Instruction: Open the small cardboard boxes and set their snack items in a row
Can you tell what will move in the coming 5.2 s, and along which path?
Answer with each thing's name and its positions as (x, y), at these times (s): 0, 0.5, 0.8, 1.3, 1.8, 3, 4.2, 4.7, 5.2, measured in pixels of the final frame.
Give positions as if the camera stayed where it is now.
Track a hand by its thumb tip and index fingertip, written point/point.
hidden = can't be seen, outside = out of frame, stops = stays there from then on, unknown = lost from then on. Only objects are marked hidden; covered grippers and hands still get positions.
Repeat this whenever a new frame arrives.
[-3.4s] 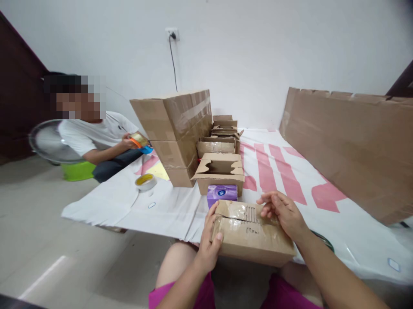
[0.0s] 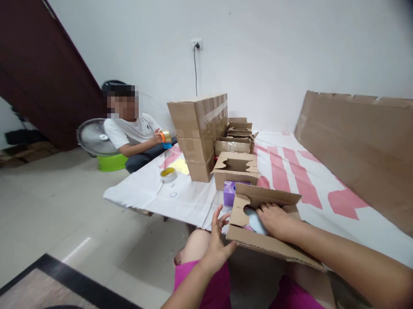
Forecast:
small cardboard box with handwriting: (271, 230) (268, 227) (266, 226) (263, 223) (236, 208) (236, 185) (239, 184) stops
pink and blue soft packet: (256, 221) (256, 226) (262, 201) (320, 218) (286, 226) (284, 227) (288, 229) (300, 220) (299, 143)
right hand: (266, 223)/(257, 215) (261, 238)/(250, 214) (281, 214)/(274, 185) (326, 217)/(337, 205) (290, 227)/(297, 213) (291, 229)/(299, 215) (328, 251)/(326, 241) (317, 228)/(313, 215) unknown

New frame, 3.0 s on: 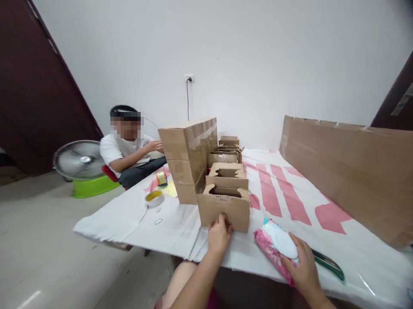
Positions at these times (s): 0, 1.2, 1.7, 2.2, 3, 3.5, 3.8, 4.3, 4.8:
pink and blue soft packet: (276, 249) (281, 251) (288, 240) (277, 163) (254, 238) (231, 231) (232, 230) (222, 228) (214, 227)
left hand: (227, 226)/(226, 220) (248, 229)/(249, 220) (274, 240)/(273, 220) (273, 165)/(267, 162) (246, 252)/(232, 250) (225, 246)/(215, 227) (224, 244)/(214, 226) (216, 238)/(202, 221) (209, 237)/(193, 223)
right hand: (283, 250)/(289, 234) (321, 272)/(319, 261) (305, 246)/(301, 233) unknown

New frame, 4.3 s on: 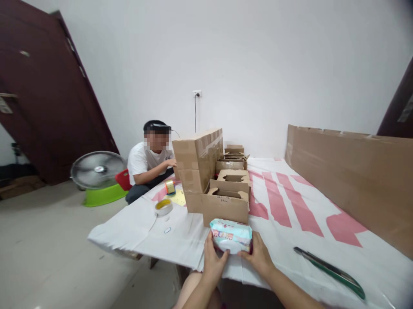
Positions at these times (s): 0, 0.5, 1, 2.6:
pink and blue soft packet: (231, 237) (223, 236) stops
left hand: (225, 248)/(211, 230) (219, 246)/(202, 231) (227, 249)/(222, 231) (230, 249)/(223, 230)
right hand: (239, 250)/(245, 231) (239, 260)/(240, 231) (241, 260)/(239, 234) outside/(251, 279)

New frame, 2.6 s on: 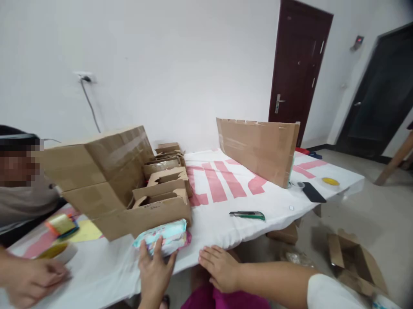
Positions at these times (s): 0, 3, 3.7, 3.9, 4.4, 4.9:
right hand: (207, 284)/(197, 259) (293, 204)/(296, 198) (204, 234)/(204, 235) (203, 233)/(204, 235) (201, 239)/(203, 238) (204, 244)/(202, 244)

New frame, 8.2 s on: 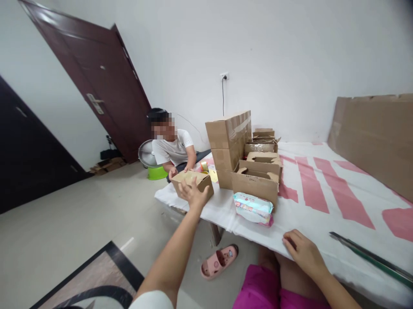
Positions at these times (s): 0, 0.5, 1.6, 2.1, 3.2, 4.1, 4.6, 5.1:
small taped cardboard box: (192, 185) (197, 195) (261, 239) (313, 243) (332, 255) (333, 258) (333, 255) (336, 256)
green utility knife: (373, 258) (373, 258) (373, 258) (373, 258) (357, 219) (342, 241) (400, 260) outside
left hand: (207, 186)/(196, 178) (195, 196)/(192, 191) (251, 231)/(248, 215) (269, 243)/(257, 223) (288, 255)/(291, 238) (289, 255)/(292, 237) (287, 252)/(291, 236) (286, 250)/(290, 229)
right hand: (284, 239)/(284, 241) (285, 238)/(284, 242) (281, 267)/(300, 235) (375, 292)/(361, 228) (376, 233)/(365, 217) (386, 259)/(343, 242) outside outside

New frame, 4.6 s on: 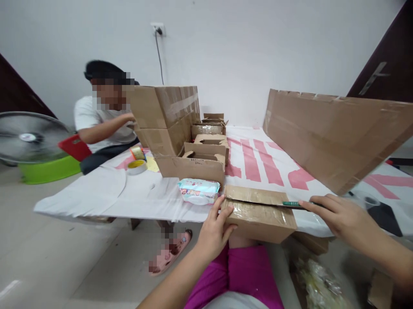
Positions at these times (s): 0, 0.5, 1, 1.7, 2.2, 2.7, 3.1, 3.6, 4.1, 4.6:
green utility knife: (294, 204) (306, 199) (308, 211) stops
left hand: (230, 223)/(232, 208) (229, 221)/(231, 203) (229, 221)/(230, 202) (229, 221)/(230, 201) (230, 221)/(229, 201) (229, 220)/(229, 201) (229, 223)/(231, 206) (233, 213)/(237, 206) (231, 216)/(237, 206) (232, 217)/(238, 206)
right hand: (326, 209)/(301, 204) (310, 206)/(309, 196) (292, 199)/(291, 193) (259, 200)/(257, 203) (270, 229)/(262, 231) unknown

